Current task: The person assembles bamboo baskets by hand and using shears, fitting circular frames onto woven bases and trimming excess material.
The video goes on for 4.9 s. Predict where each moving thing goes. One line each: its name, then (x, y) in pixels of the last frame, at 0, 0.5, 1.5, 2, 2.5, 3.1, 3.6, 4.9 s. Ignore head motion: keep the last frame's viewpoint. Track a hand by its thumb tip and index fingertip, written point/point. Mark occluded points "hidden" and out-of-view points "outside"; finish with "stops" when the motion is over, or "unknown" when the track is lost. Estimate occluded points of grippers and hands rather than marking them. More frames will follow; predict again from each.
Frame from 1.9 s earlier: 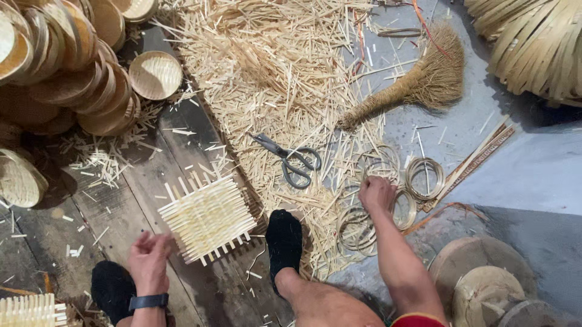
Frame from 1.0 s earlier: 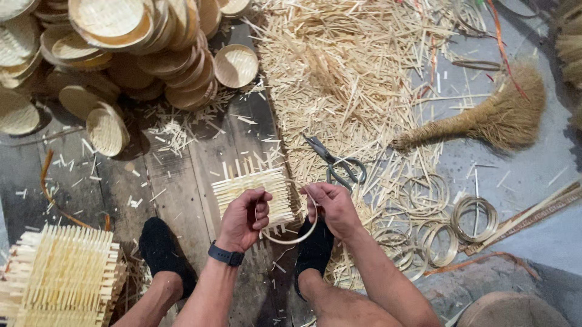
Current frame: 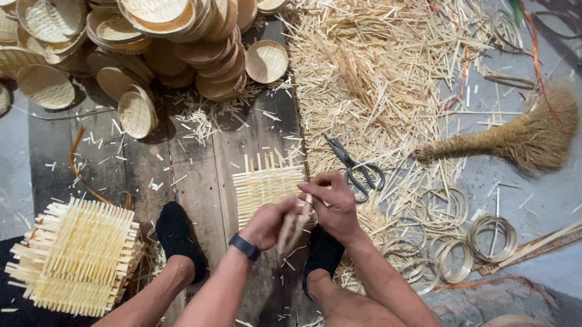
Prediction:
thin bamboo ring: (296, 225) (299, 238) (284, 201) (286, 211) (279, 206) (286, 216) (282, 210) (278, 190)
left hand: (290, 193)/(299, 207) (278, 184)/(284, 203) (253, 174)/(264, 182) (267, 177)/(270, 191) (254, 173)/(250, 188) (272, 184)/(266, 196) (258, 179)/(266, 190) (254, 189)/(248, 185)
right hand: (308, 196)/(303, 183) (292, 206)/(294, 201) (310, 190)/(300, 188) (310, 180)/(307, 197) (306, 187)/(312, 211) (304, 181)/(315, 201) (306, 189)/(303, 197) (298, 183)/(301, 177)

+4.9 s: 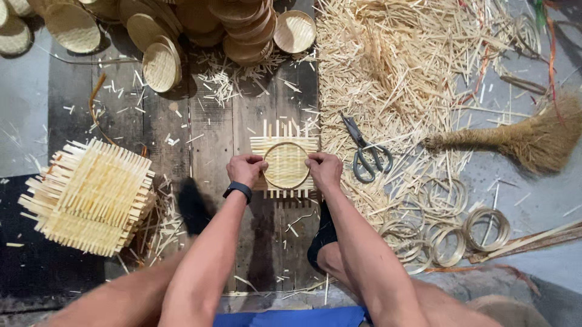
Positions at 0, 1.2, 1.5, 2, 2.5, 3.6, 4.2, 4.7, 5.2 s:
woven bamboo mat: (286, 163) (286, 163) (287, 158) (288, 157) (287, 162) (293, 150) (302, 141) (294, 142) (300, 141)
thin bamboo ring: (286, 165) (284, 170) (290, 166) (289, 165) (287, 169) (289, 152) (293, 149) (289, 150) (295, 150)
dark metal shears: (365, 149) (365, 149) (365, 149) (365, 149) (365, 149) (365, 149) (355, 159) (342, 177) (340, 162)
left hand: (263, 163)/(258, 158) (265, 164)/(261, 162) (286, 146)/(288, 139) (287, 139)/(281, 146) (283, 144)/(282, 149) (285, 172)/(292, 164) (288, 167)/(295, 141) (297, 162)/(287, 144) (298, 166)/(296, 146)
right hand: (308, 160)/(311, 156) (306, 162)/(308, 159) (281, 185)/(280, 195) (293, 177)/(292, 183) (300, 152)/(303, 157) (392, 162)/(393, 156) (361, 186)/(366, 175) (337, 191)/(348, 184) (343, 170)/(357, 165)

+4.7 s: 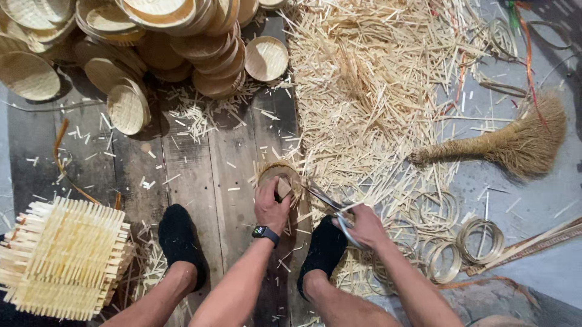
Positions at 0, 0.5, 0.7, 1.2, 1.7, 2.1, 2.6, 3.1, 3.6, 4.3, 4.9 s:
woven bamboo mat: (280, 184) (286, 183) (287, 185) (288, 188) (285, 190) stops
thin bamboo ring: (279, 184) (285, 183) (287, 186) (288, 189) (285, 191) stops
dark metal shears: (336, 208) (334, 191) (326, 187) (326, 186) (328, 186) (325, 186) (323, 187) (325, 187) (326, 188) (328, 189) (352, 173)
round wooden mold with block handle: (279, 184) (285, 184) (286, 187) (286, 190) (284, 192) (285, 194) (284, 195) (282, 195) (284, 196) (287, 199) hidden
left hand: (289, 195)/(277, 178) (290, 199)/(286, 179) (289, 201)/(289, 180) (291, 199)/(286, 178) (287, 202)/(285, 182) (277, 199)/(290, 183) (280, 202)/(283, 181) (287, 209)/(286, 186) (283, 208)/(287, 185) (286, 210)/(298, 196) (295, 206)/(307, 196)
right hand: (333, 222)/(344, 212) (338, 198)/(352, 190) (328, 196)/(346, 191) (332, 192)/(344, 186) (337, 192)/(347, 189) (332, 192)/(344, 184) (336, 190)/(345, 187) (340, 191)/(346, 188) (335, 192)/(346, 190) (333, 195)/(349, 187) (351, 191)/(371, 174)

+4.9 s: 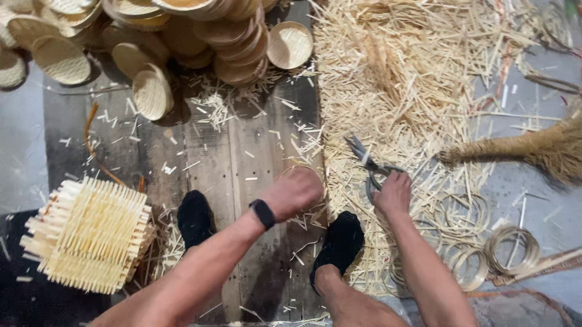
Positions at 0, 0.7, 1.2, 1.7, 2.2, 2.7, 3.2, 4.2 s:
woven bamboo mat: (301, 185) (302, 192) (302, 195) (303, 199) (300, 188) (298, 188) (301, 183) hidden
round wooden mold with block handle: hidden hidden (302, 199) (302, 199) (299, 186) (298, 187) (311, 192) (319, 207)
left hand: (310, 198)/(323, 189) (315, 195)/(320, 193) (290, 183)/(291, 175) (292, 181)/(291, 178) (277, 184)/(284, 182) (284, 197)/(289, 196) (299, 187)/(296, 179) (230, 75)/(235, 68)
right hand: (371, 186)/(393, 169) (321, 184)/(324, 180) (315, 183)/(318, 178) (318, 186)/(320, 184) (319, 195)/(317, 197) (314, 194)/(316, 197) (301, 194)/(312, 191) (327, 199)/(320, 207)

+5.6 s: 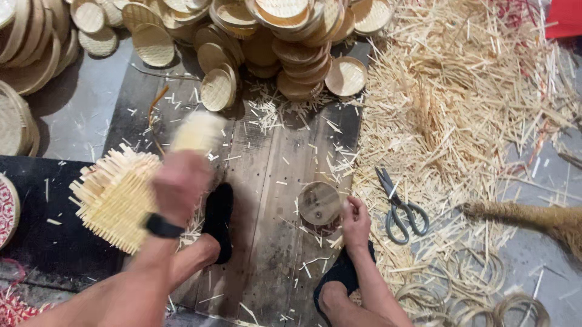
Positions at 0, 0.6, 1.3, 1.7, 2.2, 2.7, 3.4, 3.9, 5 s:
woven bamboo mat: (196, 138) (317, 202) (241, 159) stops
thin bamboo ring: hidden hidden hidden hidden hidden (490, 272) (407, 225) (344, 254) (334, 211)
left hand: (200, 164)/(198, 165) (297, 203)/(289, 191) (235, 171)/(218, 169) (299, 201)/(295, 195) (298, 203)/(296, 197) (280, 186)/(270, 174) (382, 228)/(387, 224) (340, 195)/(343, 223) (315, 175)/(318, 187)
right hand: (343, 202)/(344, 198) (339, 212)/(342, 206) (349, 209)/(352, 209) (341, 212)/(349, 214) (394, 222)/(397, 216) (490, 273)/(506, 273) (407, 229)/(423, 219) (348, 231)/(348, 218) (369, 197)/(354, 204)

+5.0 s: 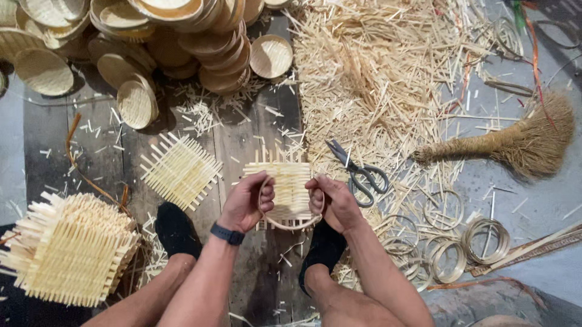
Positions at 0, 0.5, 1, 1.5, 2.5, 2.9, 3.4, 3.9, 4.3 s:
thin bamboo ring: (291, 202) (285, 208) (290, 197) (285, 188) (283, 188) (283, 187) (290, 188) stops
left hand: (262, 170)/(269, 182) (268, 172)/(260, 183) (262, 183)/(261, 178) (261, 187)/(258, 181) (261, 186)/(257, 179) (262, 183)/(257, 180) (288, 169)/(289, 162) (288, 161)/(285, 163) (286, 163)/(281, 169)
right hand: (322, 177)/(309, 189) (302, 178)/(315, 199) (321, 180)/(323, 176) (306, 183)/(310, 176) (304, 185)/(307, 182) (305, 184)/(308, 179) (282, 204)/(280, 219) (290, 198)/(290, 207) (303, 177)/(305, 180)

